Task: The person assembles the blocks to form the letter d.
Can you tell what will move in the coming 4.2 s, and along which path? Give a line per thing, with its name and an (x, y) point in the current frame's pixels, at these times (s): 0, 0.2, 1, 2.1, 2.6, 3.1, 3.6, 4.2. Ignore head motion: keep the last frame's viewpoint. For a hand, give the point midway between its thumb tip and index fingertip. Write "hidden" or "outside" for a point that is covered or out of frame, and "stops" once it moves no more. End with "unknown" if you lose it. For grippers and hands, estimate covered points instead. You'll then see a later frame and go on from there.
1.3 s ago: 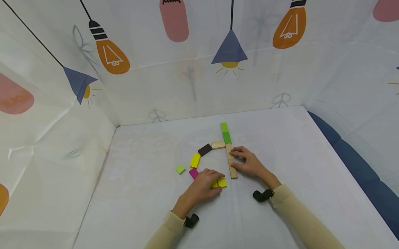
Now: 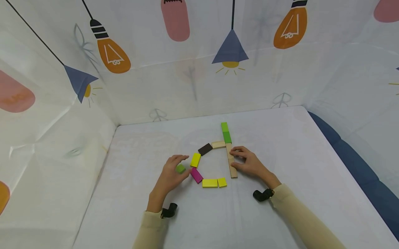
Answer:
small light green block: (181, 169) (181, 169) (181, 168) (184, 162) (206, 165) (220, 172) (223, 173) (224, 174)
left hand: (190, 166) (185, 165) (182, 167) (186, 163) (209, 168) (225, 175) (227, 176) (227, 177)

